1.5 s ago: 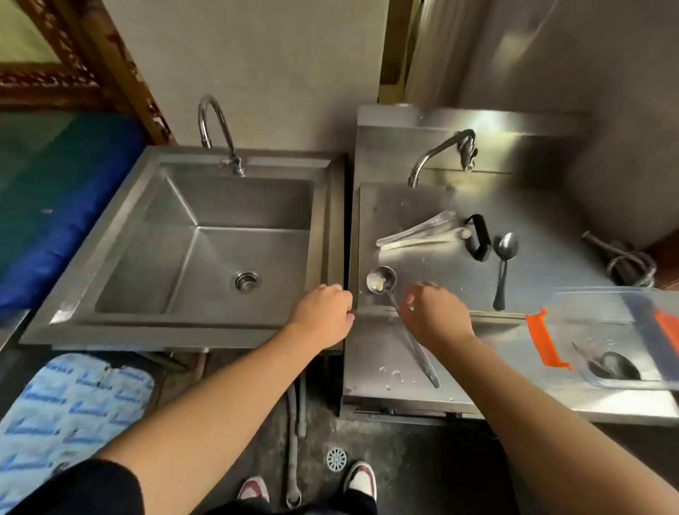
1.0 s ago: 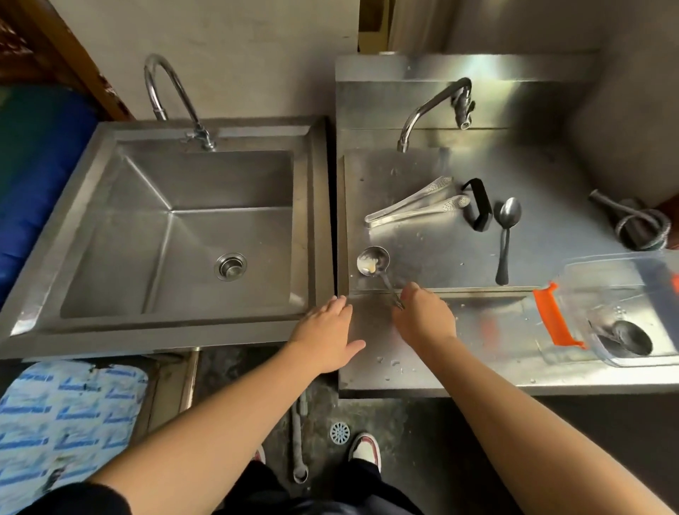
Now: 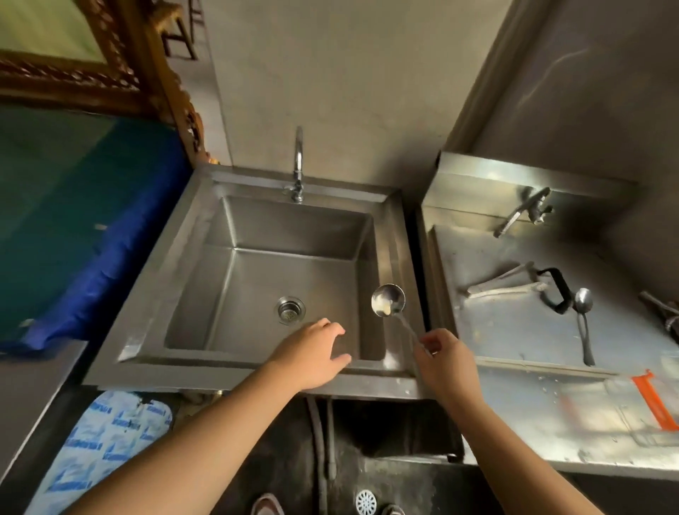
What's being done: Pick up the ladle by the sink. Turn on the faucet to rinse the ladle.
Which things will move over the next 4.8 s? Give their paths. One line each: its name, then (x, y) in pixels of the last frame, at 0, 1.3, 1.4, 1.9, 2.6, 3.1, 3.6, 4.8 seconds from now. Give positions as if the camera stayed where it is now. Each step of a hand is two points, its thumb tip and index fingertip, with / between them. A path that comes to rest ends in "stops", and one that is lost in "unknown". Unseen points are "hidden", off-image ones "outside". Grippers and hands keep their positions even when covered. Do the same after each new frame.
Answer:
steel ladle: (411, 330) (290, 238) (294, 234) (296, 239) (298, 243) (296, 242) (296, 242) (302, 240)
left hand: (351, 353)/(344, 328) (280, 228)/(280, 232) (277, 218)/(278, 221) (289, 196)/(284, 183) (280, 195)/(287, 184) (275, 193)/(287, 185) (275, 190)/(285, 188) (297, 220)/(294, 207)
right hand: (417, 346)/(418, 342) (286, 243)/(285, 245) (289, 239)/(288, 241) (292, 241)/(289, 243) (294, 244)/(292, 246) (292, 241)/(289, 244) (291, 243)/(289, 244) (297, 240)/(296, 243)

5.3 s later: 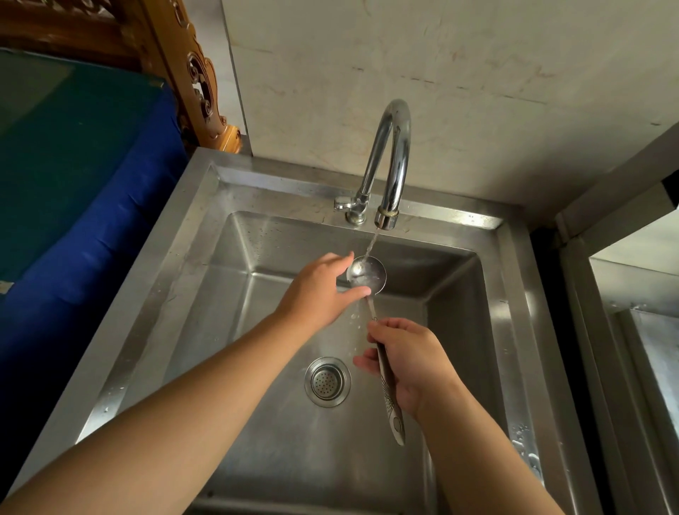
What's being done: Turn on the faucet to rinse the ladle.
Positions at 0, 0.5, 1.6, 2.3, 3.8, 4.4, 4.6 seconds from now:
left hand: (370, 287)/(351, 248) (366, 271)/(354, 243) (366, 286)/(363, 245) (371, 284)/(362, 246) (358, 258)/(362, 252) (371, 269)/(349, 255) (356, 254)/(351, 251)
right hand: (366, 325)/(366, 331) (372, 324)/(371, 328) (365, 323)/(366, 326) (358, 325)/(361, 328) (358, 327)/(357, 334) (375, 322)/(359, 321) (380, 318)/(364, 319)

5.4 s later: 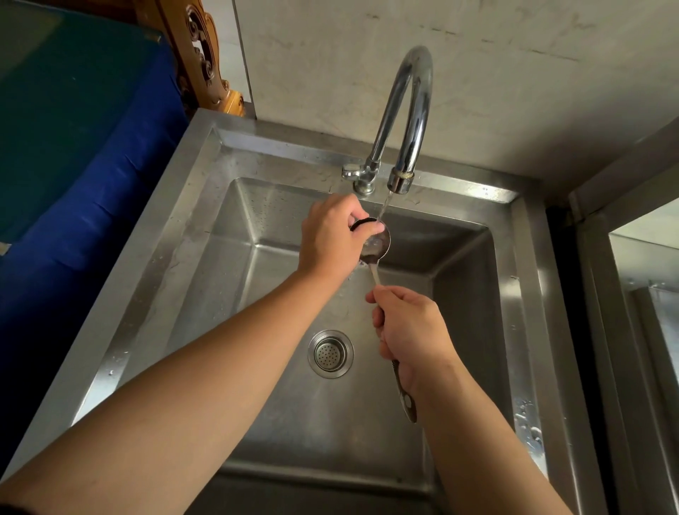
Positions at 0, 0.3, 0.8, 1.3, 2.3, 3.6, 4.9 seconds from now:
steel ladle: (379, 292) (390, 291) (383, 295) (394, 285) (382, 276) stops
left hand: (382, 224)/(362, 225) (372, 243)/(373, 223) (380, 234)/(353, 233) (353, 236)/(371, 230) (394, 243)/(387, 225) (367, 202)/(392, 225) (367, 205)/(393, 231)
right hand: (379, 296)/(364, 298) (389, 297)/(373, 298) (384, 301)/(367, 305) (392, 284)/(375, 279) (383, 285)/(369, 300) (386, 291)/(370, 292) (379, 293)/(367, 296)

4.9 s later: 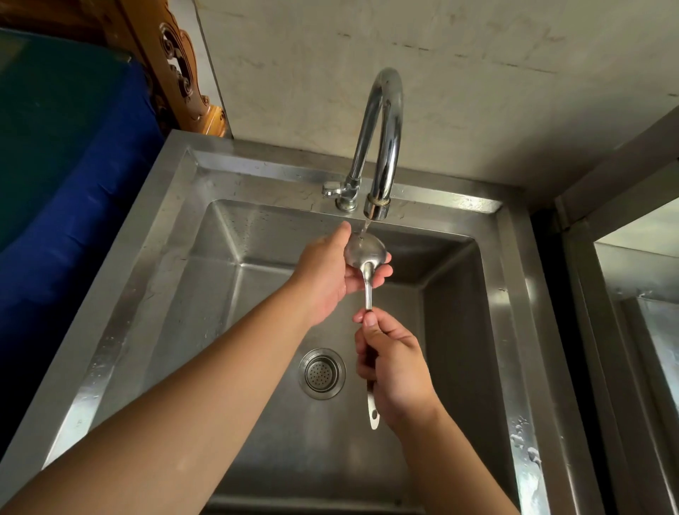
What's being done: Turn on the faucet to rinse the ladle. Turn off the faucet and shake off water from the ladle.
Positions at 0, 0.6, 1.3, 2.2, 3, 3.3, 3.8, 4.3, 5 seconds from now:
steel ladle: (368, 304) (363, 300) (359, 306) (348, 305) (367, 314) (371, 319) (378, 316) (378, 321) (370, 320)
left hand: (347, 226)/(376, 252) (384, 262)/(373, 252) (347, 229)/(370, 256) (345, 244)/(364, 250) (359, 242)/(354, 264) (348, 277)/(363, 261) (319, 240)/(331, 195) (323, 240)/(333, 179) (324, 281)/(322, 268)
right hand: (364, 318)/(351, 323) (360, 313)/(344, 319) (356, 318)/(339, 321) (346, 309)/(331, 314) (362, 316)/(353, 324) (363, 321)/(356, 329) (373, 321)/(364, 328) (371, 324)/(363, 334) (364, 323)/(360, 328)

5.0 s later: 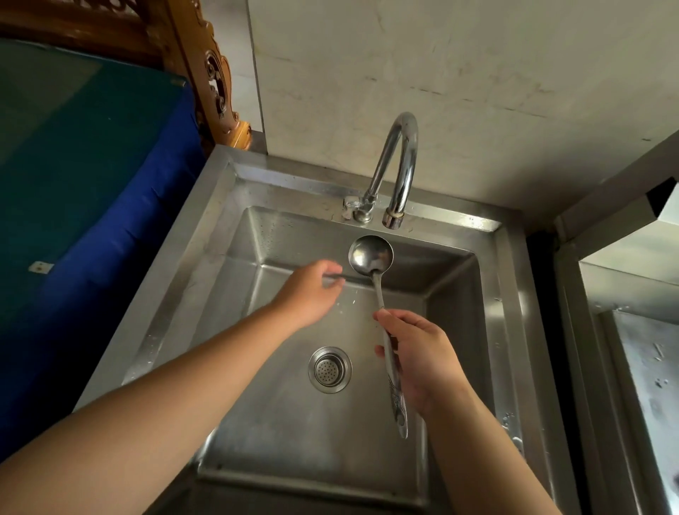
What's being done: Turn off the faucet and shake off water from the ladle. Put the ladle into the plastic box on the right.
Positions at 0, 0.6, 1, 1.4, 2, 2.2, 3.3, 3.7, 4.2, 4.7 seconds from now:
steel ladle: (382, 311) (327, 333) (340, 304) hidden hidden (304, 445) outside hidden hidden outside
left hand: (343, 280)/(340, 269) (311, 388)/(315, 382) (268, 334)/(266, 346) unknown
right hand: (376, 313)/(373, 318) (327, 339)/(324, 337) (489, 281)/(493, 264) unknown

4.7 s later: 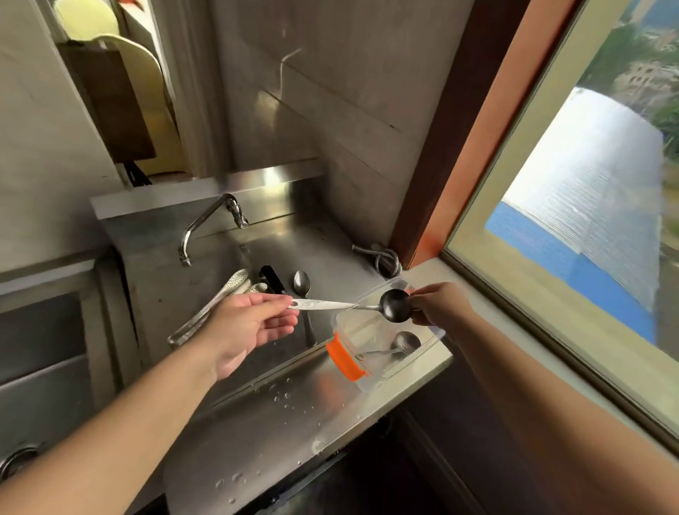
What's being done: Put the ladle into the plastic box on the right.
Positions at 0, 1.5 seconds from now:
steel ladle: (348, 306) (371, 330)
left hand: (288, 303)/(291, 303) (344, 331)/(336, 337)
right hand: (410, 304)/(409, 303) (392, 313)/(390, 317)

